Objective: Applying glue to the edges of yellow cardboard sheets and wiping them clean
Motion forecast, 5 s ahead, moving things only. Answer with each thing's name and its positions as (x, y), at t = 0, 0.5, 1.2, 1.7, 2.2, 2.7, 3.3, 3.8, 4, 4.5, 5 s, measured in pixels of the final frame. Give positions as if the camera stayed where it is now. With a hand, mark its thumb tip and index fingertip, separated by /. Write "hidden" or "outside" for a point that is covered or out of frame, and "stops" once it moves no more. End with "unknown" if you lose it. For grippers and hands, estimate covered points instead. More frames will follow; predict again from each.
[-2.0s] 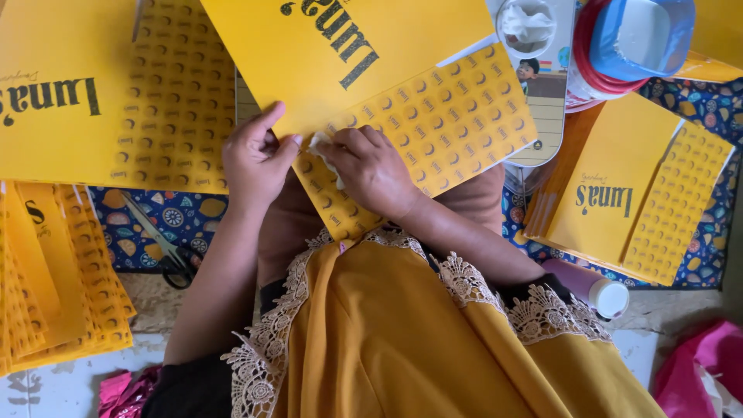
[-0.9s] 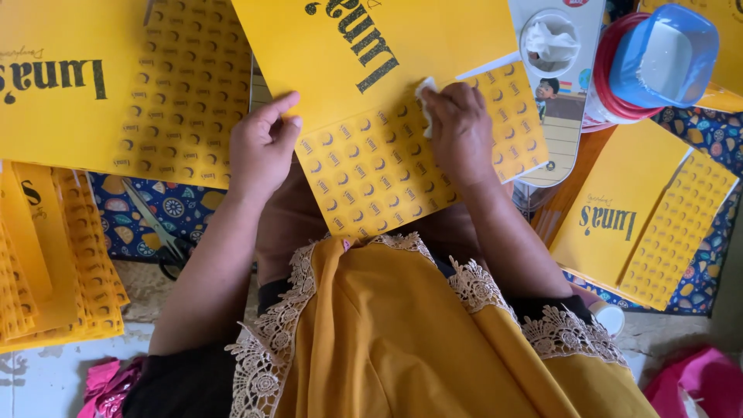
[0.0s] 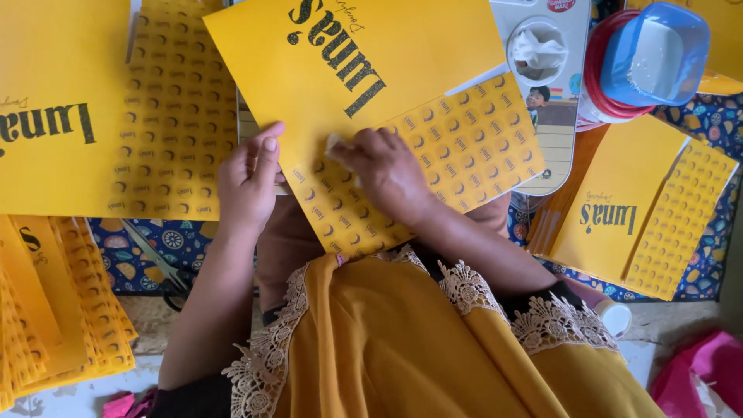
yellow Luna's cardboard sheet: (374, 99) (365, 100) (357, 98) (376, 95) (385, 86) (372, 89) (382, 96) (379, 102) (391, 89) (403, 76) (358, 61)
crumpled white tissue: (337, 149) (521, 109) (534, 106) (538, 109) (553, 106) (553, 88) (552, 86) (560, 72) (551, 69) (542, 82) (525, 107)
left hand: (270, 143)/(280, 135) (272, 138)/(246, 104) (284, 133)/(271, 101) (288, 144)/(289, 120) (284, 141)/(297, 121) (295, 150)/(297, 129) (295, 152)/(322, 115) (296, 169)/(315, 123) (291, 160)/(308, 119) (307, 161)/(279, 119) (256, 150)/(212, 119)
right hand: (343, 157)/(337, 149) (520, 105)/(523, 100) (536, 108)/(542, 109) (548, 111)/(547, 107) (574, 103)/(568, 94) (558, 104)/(568, 87) (537, 111)/(549, 82) (540, 114)/(553, 81) (545, 113)/(552, 82) stops

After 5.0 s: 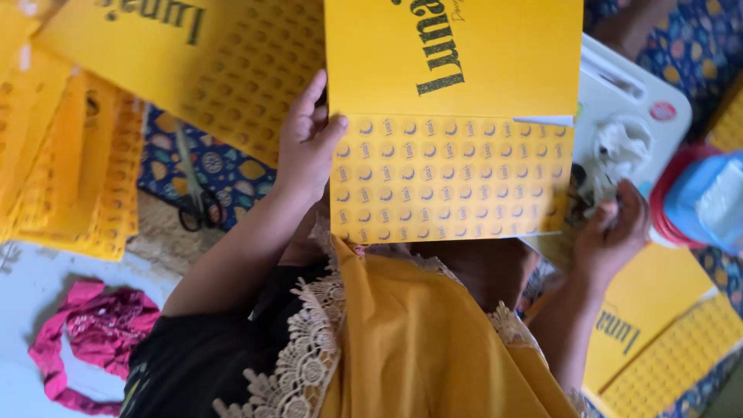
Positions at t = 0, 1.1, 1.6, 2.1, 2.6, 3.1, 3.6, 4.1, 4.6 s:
yellow Luna's cardboard sheet: (450, 87) (194, 39) (214, 37) stops
crumpled white tissue: (597, 192) (606, 201) (601, 209) (598, 254) (537, 291) (522, 287) stops
yellow Luna's cardboard sheet: (656, 337) (656, 337) (656, 337) (656, 337) (656, 337) (656, 337) (682, 362) (711, 368) (718, 312)
left hand: (345, 121)/(320, 76) (183, 109)/(129, 110) (201, 111)/(135, 99) (309, 114)/(263, 84) (461, 182)/(484, 168) (539, 267)/(565, 262) (582, 339)/(608, 341) (603, 344)/(590, 322) (620, 327)/(639, 310)
right hand: (614, 205)/(623, 186) (599, 207)/(610, 192) (608, 214)/(612, 201) (603, 295)/(602, 284) (597, 331)/(586, 315) (589, 312)/(601, 311) (572, 315)/(606, 320) (575, 351)/(608, 344) outside

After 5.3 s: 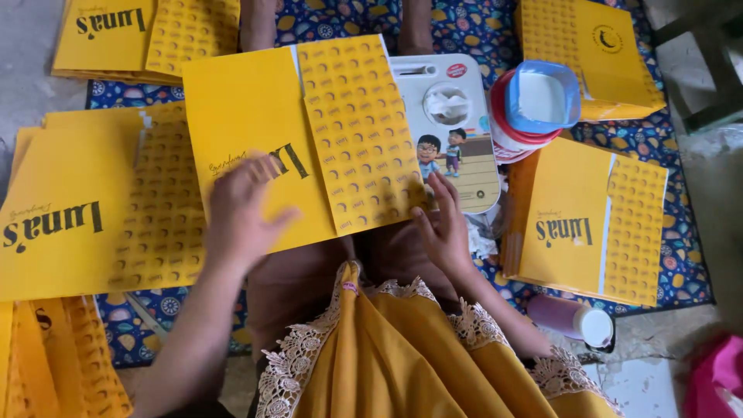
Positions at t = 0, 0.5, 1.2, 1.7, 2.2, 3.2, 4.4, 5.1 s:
yellow Luna's cardboard sheet: (304, 142) (292, 135) (310, 129) (326, 126) (331, 116) (320, 107) (314, 102) (288, 172)
glue swab stick: hidden hidden hidden hidden hidden (539, 108) (514, 130) (346, 221)
left hand: (302, 206)/(277, 165) (300, 227)/(301, 202) (261, 240)/(266, 238) (244, 230)/(262, 230) (269, 205)/(269, 196) (262, 217)/(248, 200) (279, 214)/(262, 193) (292, 256)/(257, 225)
right hand: (412, 211)/(431, 175) (366, 244)/(372, 195) (380, 231)/(384, 209) (494, 228)/(494, 230) (497, 233)/(495, 234) (562, 108)/(555, 111) (527, 141)/(522, 139) (369, 220)/(366, 217)

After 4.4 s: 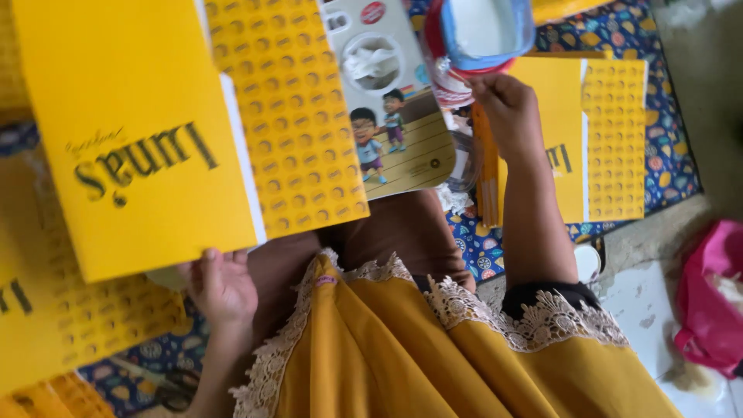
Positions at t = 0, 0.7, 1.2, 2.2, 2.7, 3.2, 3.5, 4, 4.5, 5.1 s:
yellow Luna's cardboard sheet: (192, 122) (206, 204) (214, 196) (214, 204) (214, 199) (217, 198) (216, 197) (213, 201) stops
glue swab stick: (457, 74) (283, 246) (280, 266) (290, 180) (286, 172) (286, 164) (285, 175) (283, 180) (279, 193) (280, 171)
left hand: (212, 252)/(183, 236) (241, 294)/(188, 275) (251, 296)/(199, 275) (247, 328)/(209, 303) (241, 331)/(199, 306) (245, 331)/(194, 307) (245, 332)/(197, 308) (244, 331)/(196, 308) (240, 337)/(184, 315) (242, 337)/(186, 315)
right hand: (475, 85)/(469, 84) (309, 239)/(304, 239) (301, 258)/(299, 259) (318, 180)/(309, 177) (314, 171)/(307, 170) (313, 164)/(306, 163) (314, 174)/(307, 172) (311, 181)/(302, 178) (309, 192)/(301, 192) (311, 170)/(302, 171)

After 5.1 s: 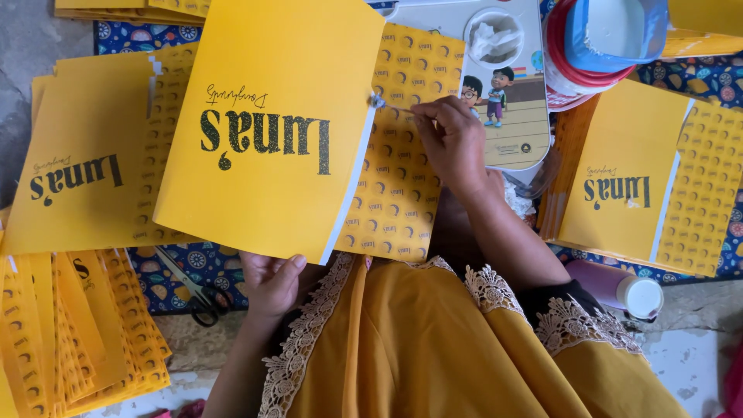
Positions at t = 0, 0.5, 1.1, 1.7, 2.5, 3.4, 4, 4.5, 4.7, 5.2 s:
glue swab stick: (394, 107) (381, 128) (368, 162) (353, 195) (339, 233) (361, 176) (367, 150) (368, 153) (370, 135) (397, 70)
left hand: (300, 260)/(260, 221) (304, 254)/(268, 217) (302, 245)/(263, 210) (306, 232)/(265, 195) (304, 222)/(265, 192) (308, 229)/(268, 196) (305, 236)/(265, 202) (304, 236)/(261, 196) (305, 240)/(261, 200) (306, 243)/(267, 204)
right hand: (421, 114)/(414, 111) (409, 135)/(402, 130) (394, 166)/(389, 163) (376, 193)/(380, 197) (362, 224)/(360, 226) (392, 178)/(385, 179) (396, 151)/(391, 151) (393, 157)/(390, 155) (396, 139)/(392, 134) (419, 77)/(414, 74)

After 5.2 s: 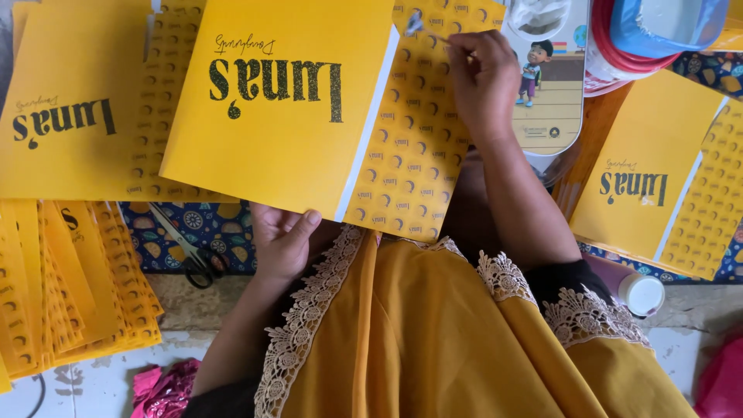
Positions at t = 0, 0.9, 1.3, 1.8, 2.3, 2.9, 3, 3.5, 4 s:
glue swab stick: (432, 35) (408, 75) (394, 114) (381, 158) (369, 191) (366, 198) (365, 197) (363, 209) (370, 201)
left hand: (316, 216)/(277, 171) (317, 217)/(278, 173) (316, 213)/(279, 172) (300, 206)/(268, 166) (317, 190)/(280, 150) (310, 177)/(290, 162) stops
right hand: (454, 45)/(450, 41) (430, 83)/(429, 77) (424, 121)/(418, 115) (409, 159)/(402, 156) (397, 187)/(392, 188) (400, 192)/(390, 194) (398, 193)/(390, 195) (394, 206)/(387, 207) (402, 195)/(393, 197)

